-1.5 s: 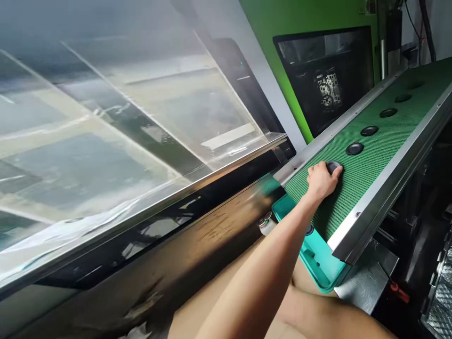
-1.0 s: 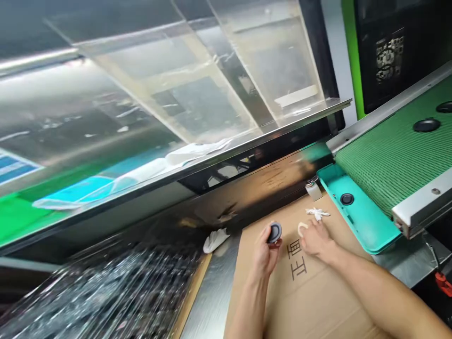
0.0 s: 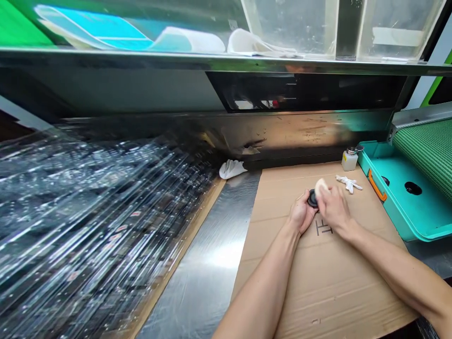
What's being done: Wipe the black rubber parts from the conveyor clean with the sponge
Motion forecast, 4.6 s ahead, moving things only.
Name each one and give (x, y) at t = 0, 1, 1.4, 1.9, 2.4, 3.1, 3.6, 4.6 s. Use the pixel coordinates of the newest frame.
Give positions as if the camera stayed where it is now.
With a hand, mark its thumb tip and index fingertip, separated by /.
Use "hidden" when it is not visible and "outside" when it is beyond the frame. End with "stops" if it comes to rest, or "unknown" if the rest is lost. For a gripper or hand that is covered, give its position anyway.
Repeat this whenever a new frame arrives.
cream half-round sponge: (321, 187) (330, 203) (322, 194) (320, 197) (327, 187) (329, 193) (359, 212) (359, 212)
small white cloth: (349, 184) (349, 184) (349, 184) (349, 184) (349, 184) (349, 184) (339, 181) (356, 146)
left hand: (309, 189)/(318, 189) (314, 190)/(322, 190) (315, 192)/(323, 192) (314, 192)/(322, 191) (312, 191)/(323, 190) (301, 189)/(313, 187) (299, 191)/(310, 192) (313, 186)/(326, 189)
right hand: (316, 204)/(314, 194) (324, 201)/(323, 200) (324, 193)/(325, 184) (324, 194)/(325, 189) (327, 190)/(329, 183) (334, 188)/(332, 184) (339, 184)/(340, 180) (356, 142)/(356, 144)

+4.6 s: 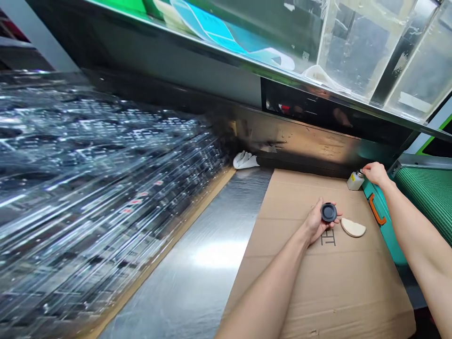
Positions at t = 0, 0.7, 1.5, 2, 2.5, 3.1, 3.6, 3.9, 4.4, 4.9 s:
black round rubber part: (328, 213) (331, 218) (333, 224) (326, 214) (323, 209) (328, 214) (329, 214) (333, 219) (331, 218) (328, 214)
small white cloth: (362, 171) (338, 213) (340, 217) (340, 213) hidden hidden (343, 206) (337, 212) (337, 208) (328, 218)
left hand: (326, 198)/(336, 203) (330, 202)/(336, 220) (334, 208)/(338, 224) (323, 198)/(331, 213) (321, 195)/(330, 214) (326, 199)/(329, 217) (323, 197)/(332, 212) (332, 202)/(333, 222) (330, 201)/(333, 218) (326, 198)/(331, 214)
right hand: (365, 169)/(363, 170) (334, 211)/(332, 214) (335, 213)/(333, 219) (333, 206)/(332, 207) (328, 215)/(323, 214) (330, 212)/(324, 212) (339, 206)/(337, 200) (336, 214)/(333, 217) (337, 210)/(334, 212) (330, 217)/(326, 219)

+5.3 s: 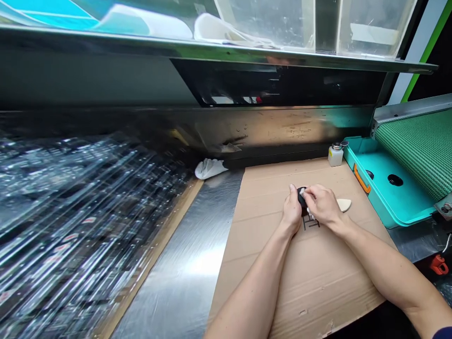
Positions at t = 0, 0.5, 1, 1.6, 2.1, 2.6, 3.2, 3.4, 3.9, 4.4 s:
black round rubber part: (302, 198) (297, 196) (300, 197) (304, 197) (302, 198) (292, 194) (301, 190) (303, 192) (301, 192) (295, 190)
small white cloth: (304, 192) (300, 198) (298, 192) (311, 191) (311, 208) (306, 222) (304, 209) (309, 202) (304, 213) (334, 196)
right hand: (304, 196)/(301, 198) (303, 199)/(301, 200) (299, 196)/(296, 199) (312, 189)/(310, 191) (311, 192)/(309, 194) (298, 206)/(297, 210) (302, 195)/(299, 200) (308, 191)/(305, 196) (304, 197)/(302, 201) (333, 182)/(331, 185)

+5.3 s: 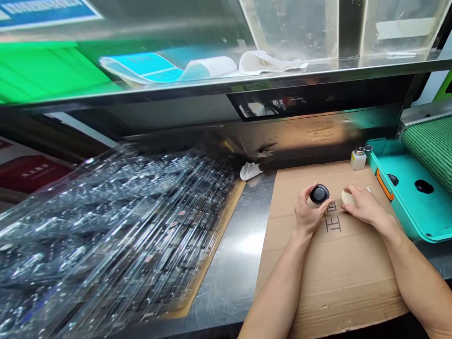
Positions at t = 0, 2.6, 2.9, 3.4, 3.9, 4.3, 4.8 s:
black round rubber part: (319, 194) (304, 186) stops
black round rubber part: hidden (437, 154) (323, 196) (319, 206) (321, 202) (322, 205) (322, 208)
cream half-round sponge: (347, 197) hidden (371, 190) (322, 209) (335, 201) (329, 218) (329, 213)
left hand: (331, 201)/(311, 186) (425, 150)/(410, 148) (314, 188)/(324, 187) (314, 191)/(324, 191) (313, 190)/(324, 189) (319, 191)/(328, 190) (319, 193)/(328, 194)
right hand: (345, 206)/(344, 194) (334, 207)/(335, 200) (338, 196)/(342, 185) (320, 205)/(318, 197) (330, 199)/(332, 185) (327, 201)/(325, 201) (329, 199)/(329, 198)

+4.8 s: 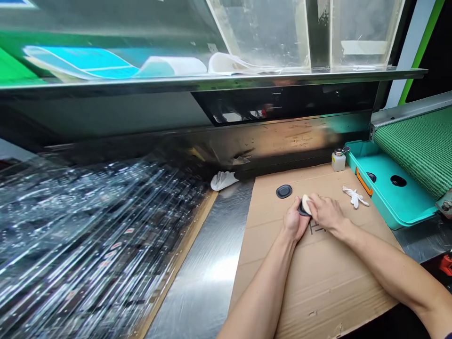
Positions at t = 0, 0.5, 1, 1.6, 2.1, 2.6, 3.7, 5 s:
black round rubber part: (304, 208) (306, 207) (295, 202) (302, 199) (301, 203) (304, 200) (309, 213) (301, 203)
cream half-round sponge: (307, 203) (309, 201) (334, 198) stops
small white cloth: (355, 197) (355, 197) (345, 192) (300, 205) (318, 190) (298, 202) (311, 204) (297, 206)
left hand: (300, 196)/(310, 194) (300, 196)/(309, 195) (287, 194)/(296, 188) (299, 196)/(307, 192) (293, 194)/(303, 191) (299, 194)/(310, 191) (301, 193)/(318, 209) (300, 196)/(312, 196)
right hand: (311, 199)/(311, 199) (311, 199)/(313, 197) (348, 190)/(347, 188) (307, 209)/(304, 210) (320, 194)/(318, 194) (305, 204)/(299, 203) (314, 204)/(311, 206) (300, 211)/(297, 212)

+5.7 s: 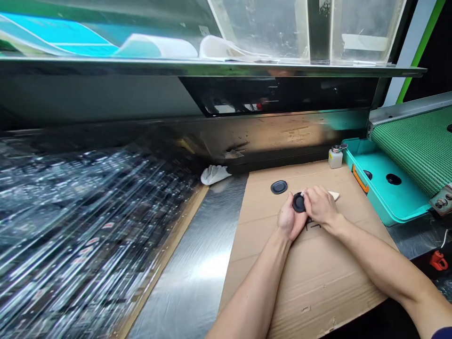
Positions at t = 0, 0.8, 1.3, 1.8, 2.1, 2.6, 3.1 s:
black round rubber part: (299, 202) (289, 201) (293, 200) (292, 201) (292, 200) (291, 199) (295, 201)
small white cloth: (303, 194) (310, 196) (337, 151) (337, 148) (293, 189) (287, 197) (297, 194)
left hand: (293, 194)/(306, 191) (279, 192)/(290, 186) (283, 191)/(295, 191) (281, 190)/(293, 189) (281, 191)/(293, 187) (289, 191)/(299, 186) (288, 193)/(298, 188)
right hand: (306, 198)/(305, 201) (308, 189)/(307, 190) (338, 151)/(338, 152) (340, 144)/(340, 145) (295, 185)/(295, 185) (293, 202)/(290, 204) (300, 202)/(297, 203)

